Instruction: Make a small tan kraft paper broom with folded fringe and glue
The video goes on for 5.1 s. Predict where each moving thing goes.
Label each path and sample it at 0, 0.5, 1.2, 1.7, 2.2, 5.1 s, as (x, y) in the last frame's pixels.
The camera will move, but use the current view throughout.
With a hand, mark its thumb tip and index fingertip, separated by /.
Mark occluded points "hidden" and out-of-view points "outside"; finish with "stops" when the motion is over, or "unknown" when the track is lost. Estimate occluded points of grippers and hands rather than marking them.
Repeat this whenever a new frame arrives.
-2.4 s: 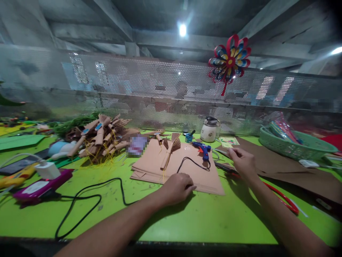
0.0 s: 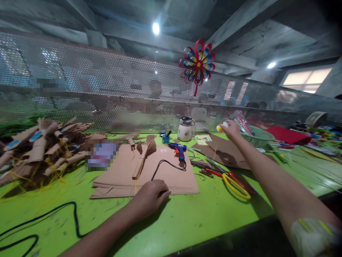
white spool of yellow thread: (227, 130) (247, 108) (179, 193) (171, 177) (160, 178) (111, 164)
left hand: (170, 192)/(168, 198) (170, 192)/(168, 198) (182, 203)/(187, 176) (171, 175)/(178, 158) (159, 177)/(170, 165) (112, 162)/(114, 158)

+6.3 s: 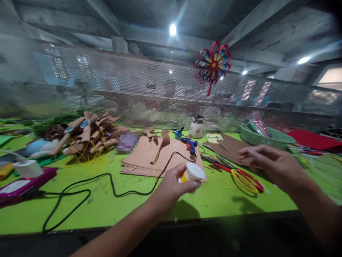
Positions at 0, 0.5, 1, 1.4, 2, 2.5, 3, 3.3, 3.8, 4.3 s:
white spool of yellow thread: (191, 175) (191, 173) (199, 184) (233, 129) (217, 139) stops
long kraft paper broom: (160, 148) (160, 148) (160, 148) (160, 148) (160, 148) (160, 144) (159, 145) (155, 137) (140, 130) (148, 135)
left hand: (200, 184)/(200, 174) (198, 182)/(198, 174) (200, 194)/(199, 169) (191, 185)/(192, 167) (188, 196)/(190, 199) (161, 146)/(156, 150) (158, 151)/(156, 153) (154, 144)/(152, 146) (138, 140)/(136, 141) (148, 144)/(145, 146)
right hand: (253, 154)/(249, 156) (205, 173)/(202, 180) (198, 188)/(198, 173) (234, 131)/(239, 124) (215, 138)/(219, 138) (219, 132)/(224, 134) (217, 141)/(216, 138) (213, 147)/(211, 144) (213, 152)/(211, 149) (213, 151)/(211, 149)

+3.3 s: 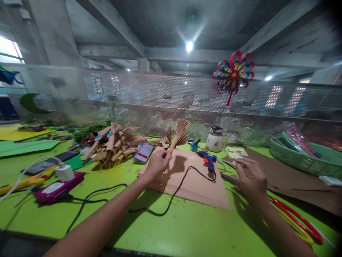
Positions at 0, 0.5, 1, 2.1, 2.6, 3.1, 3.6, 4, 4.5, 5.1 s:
long kraft paper broom: (172, 148) (158, 141) (165, 146) hidden hidden (183, 156) (180, 161) stops
dark brown paper sheet: (286, 175) (286, 175) (286, 175) (286, 175) (286, 175) (277, 168) (282, 159) (276, 169) (282, 176) (282, 176)
left hand: (170, 156)/(168, 158) (155, 151)/(153, 152) (164, 156)/(162, 158) unknown
right hand: (238, 166)/(236, 162) (238, 172)/(235, 168) (239, 170)/(235, 168) (276, 151)/(275, 160) (262, 157)/(264, 162) (315, 199)/(312, 192) (322, 160)/(320, 163) (316, 196)/(316, 199) (250, 196)/(246, 196) (213, 199)/(213, 195)

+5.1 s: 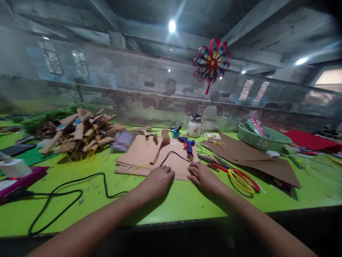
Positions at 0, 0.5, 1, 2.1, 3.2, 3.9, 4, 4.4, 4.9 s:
long kraft paper broom: (160, 148) (159, 148) (157, 148) (86, 155) (75, 186) (86, 171) stops
blue hot glue gun: (188, 144) (188, 144) (188, 144) (186, 148) (185, 150) (193, 140) (197, 137) (186, 107) (172, 118)
left hand: (174, 177)/(171, 179) (167, 171)/(164, 171) (155, 158)/(151, 158) (74, 175)/(71, 178) (67, 199)/(56, 200) (134, 175)/(134, 173) (137, 178)/(135, 175) (134, 205)/(136, 206) (106, 151)/(105, 147)

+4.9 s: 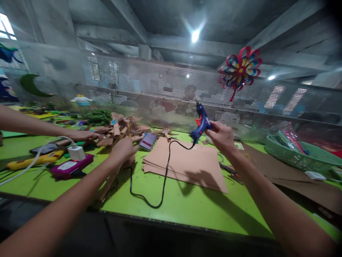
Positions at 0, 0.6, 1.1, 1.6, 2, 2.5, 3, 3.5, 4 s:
blue hot glue gun: (201, 122) (219, 134) (228, 136) (225, 139) (225, 139) (224, 140) (224, 140) (223, 142) (222, 142)
smartphone: (148, 141) (150, 138) (156, 134) (185, 129) (185, 134) stops
small kraft paper broom with blue sticker: (167, 135) (167, 135) (167, 135) (167, 135) (167, 135) (166, 131) (171, 127) (159, 107) (151, 124)
left hand: (139, 147)/(137, 143) (151, 148)/(144, 134) (157, 138)/(151, 138) (191, 133)/(184, 132) (190, 140)/(183, 134) (178, 133)/(175, 131) (173, 131)/(170, 131) (160, 111)/(153, 111) (147, 129)/(146, 128)
right hand: (205, 129)/(204, 122) (220, 144)/(218, 137) (225, 145)/(225, 139) (225, 149)/(224, 143) (225, 150)/(224, 143) (225, 150)/(224, 145) (225, 150)/(224, 144) (224, 152)/(224, 146) (223, 152)/(223, 146)

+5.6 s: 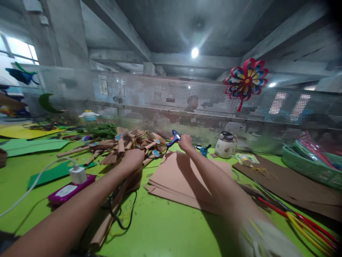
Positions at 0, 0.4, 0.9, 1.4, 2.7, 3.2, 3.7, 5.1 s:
blue hot glue gun: (174, 138) (169, 143) (171, 147) (174, 145) stops
tan kraft paper sheet: (187, 178) (187, 178) (187, 178) (187, 178) (190, 169) (192, 165) (189, 161) (193, 168)
left hand: (142, 161)/(143, 161) (146, 156)/(145, 155) (153, 159)/(149, 162) (155, 144)/(154, 143) (200, 191)/(200, 193) (199, 179)/(195, 183) (198, 174)/(198, 176) (237, 232)/(236, 234)
right hand: (178, 141)/(181, 139) (173, 145)/(175, 143) (174, 145)/(176, 142) (198, 142)/(197, 142) (234, 200)/(234, 204) (239, 190)/(236, 194) (247, 175)/(245, 163) (234, 157)/(236, 160)

